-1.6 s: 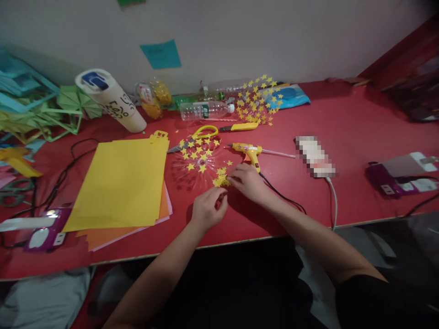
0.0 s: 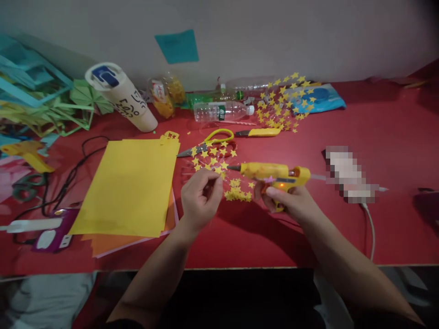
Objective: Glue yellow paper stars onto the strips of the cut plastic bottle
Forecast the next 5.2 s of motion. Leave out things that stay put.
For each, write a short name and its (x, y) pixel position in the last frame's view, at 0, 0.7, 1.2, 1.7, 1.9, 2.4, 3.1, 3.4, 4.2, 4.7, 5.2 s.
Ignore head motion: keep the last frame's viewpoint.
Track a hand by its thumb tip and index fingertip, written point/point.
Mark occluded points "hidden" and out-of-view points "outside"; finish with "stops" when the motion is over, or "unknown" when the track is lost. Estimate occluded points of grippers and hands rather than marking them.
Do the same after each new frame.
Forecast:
yellow hot glue gun: (276, 175) (274, 192) (273, 192) (273, 191) (272, 191) (272, 190) (268, 161) (260, 153) stops
small yellow paper star: (222, 175) (220, 174) (220, 174) (220, 173) (219, 173) (219, 173) (236, 189) (240, 192) (240, 174) (235, 177) (234, 177)
left hand: (218, 179)/(221, 186) (216, 180)/(220, 185) (216, 180)/(220, 185) (216, 180)/(220, 185) (216, 179)/(220, 185) (218, 182)/(224, 184) (235, 190)/(236, 198) (238, 193)/(235, 198) (225, 181)/(224, 175) (225, 178)/(228, 175) (226, 179)/(230, 177)
right hand: (261, 190)/(259, 195) (256, 202)/(245, 188) (256, 202)/(246, 188) (255, 201)/(247, 192) (255, 202)/(251, 199) (254, 200)/(258, 202) (265, 167)/(278, 182) (249, 193)/(244, 190) (245, 176)/(243, 181) (239, 179)/(239, 183) (237, 176)/(238, 181)

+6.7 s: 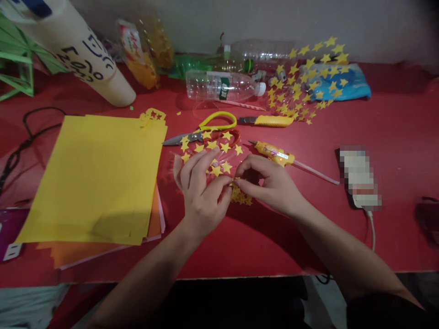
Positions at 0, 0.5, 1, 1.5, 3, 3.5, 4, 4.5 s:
cut plastic bottle with star-tipped strips: (211, 158) (210, 158) (209, 162) (209, 162) (200, 167) (203, 162) stops
small yellow paper star: (235, 182) (235, 181) (213, 189) (213, 189) hidden hidden hidden hidden
left hand: (226, 181)/(231, 184) (225, 179)/(230, 182) (224, 187)/(223, 177) (127, 144)/(138, 152) (189, 199)/(190, 203) (238, 221)/(237, 225) (240, 212)/(236, 220) (241, 216)/(238, 224)
right hand: (237, 180)/(240, 181) (238, 174)/(242, 176) (253, 163)/(256, 169) (264, 163)/(263, 171) (257, 170)/(254, 173) (252, 175)/(253, 181) (244, 215)/(240, 219) (245, 213)/(245, 216)

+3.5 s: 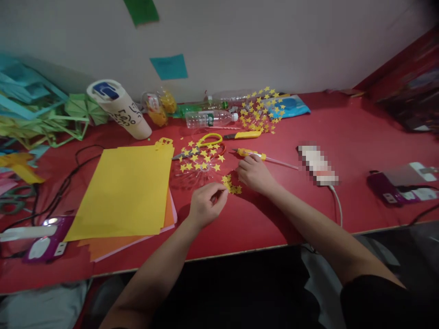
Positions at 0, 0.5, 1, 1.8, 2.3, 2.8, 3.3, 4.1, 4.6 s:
yellow hot glue gun: (251, 154) (251, 154) (251, 154) (260, 148) (250, 173) stops
small yellow paper star: (227, 188) (227, 184) (229, 186) (217, 179) (210, 176) stops
left hand: (227, 191)/(228, 195) (228, 185)/(227, 195) (229, 190)/(228, 196) (215, 184)/(217, 191) (209, 180)/(212, 185) stops
right hand: (237, 170)/(240, 176) (232, 190)/(230, 194) (230, 185)/(232, 188) (260, 157)/(259, 157) (247, 179)/(241, 188) (242, 183)/(240, 188) (241, 182)/(239, 188) (240, 182)/(235, 183) (241, 182)/(237, 184)

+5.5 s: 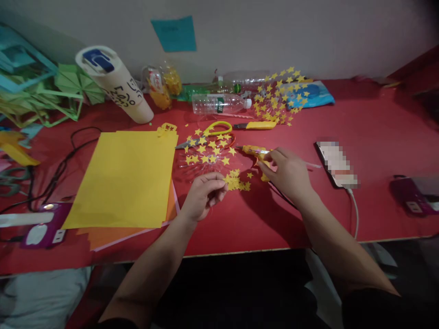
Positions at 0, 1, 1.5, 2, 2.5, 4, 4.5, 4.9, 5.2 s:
small yellow paper star: (227, 184) (231, 172) (228, 175) (226, 175) (226, 175) (224, 174) (222, 175) (221, 172) (222, 171)
left hand: (225, 183)/(223, 190) (218, 172)/(219, 167) (216, 168)/(221, 167) (216, 171)/(221, 169) (216, 171)/(221, 170) (215, 171)/(219, 169) (213, 170)/(218, 171) (213, 170)/(217, 168) (211, 172)/(215, 166)
right hand: (258, 163)/(263, 164) (234, 170)/(234, 175) (230, 170)/(228, 175) (229, 171)/(228, 175) (228, 169)/(229, 172) (228, 174)/(223, 169) (226, 174)/(222, 171) (229, 171)/(224, 170) (236, 165)/(228, 168)

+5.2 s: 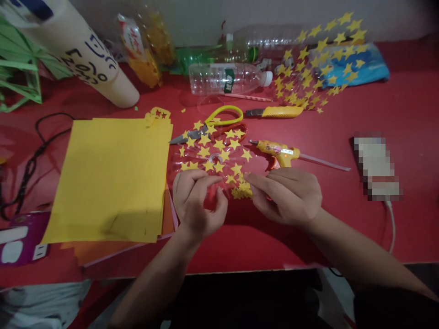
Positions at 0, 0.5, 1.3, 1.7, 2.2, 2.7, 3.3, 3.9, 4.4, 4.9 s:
cut plastic bottle with star-tipped strips: (213, 155) (213, 155) (210, 157) (211, 154) (222, 133) (216, 133) (209, 146) (212, 150) stops
small yellow paper star: (230, 179) (230, 179) (230, 171) (232, 161) hidden hidden hidden hidden hidden hidden
left hand: (217, 185)/(223, 179) (144, 156)/(151, 152) (172, 151)/(182, 152) (180, 153)/(188, 151) (179, 157)/(186, 151) (229, 170)/(212, 148) (216, 165)/(206, 150) (224, 166)/(207, 154) (225, 168)/(212, 160) (225, 169)/(207, 163)
right hand: (254, 183)/(240, 186) (267, 154)/(260, 155) (233, 166)/(229, 161) (221, 159)/(223, 151) (243, 147)/(236, 149) (262, 147)/(253, 146) (241, 193)/(224, 184) (256, 186)/(234, 183) (241, 193)/(221, 181) (245, 197)/(228, 196)

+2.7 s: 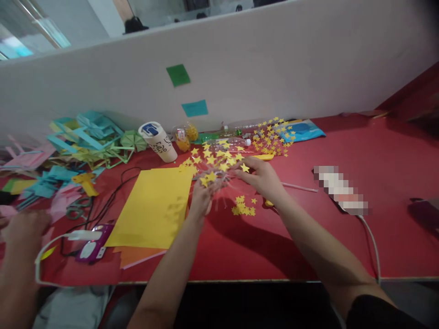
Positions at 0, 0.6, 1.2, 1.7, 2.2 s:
cut plastic bottle with star-tipped strips: (217, 166) (214, 173) (216, 175) stops
left hand: (222, 180)/(216, 173) (219, 184)/(214, 177) (224, 186)/(215, 181) (224, 185)/(217, 182) (224, 186)/(214, 185)
right hand: (235, 170)/(234, 171) (225, 185)/(220, 185) (231, 183)/(224, 185) (225, 185)/(217, 181) (226, 185)/(220, 188)

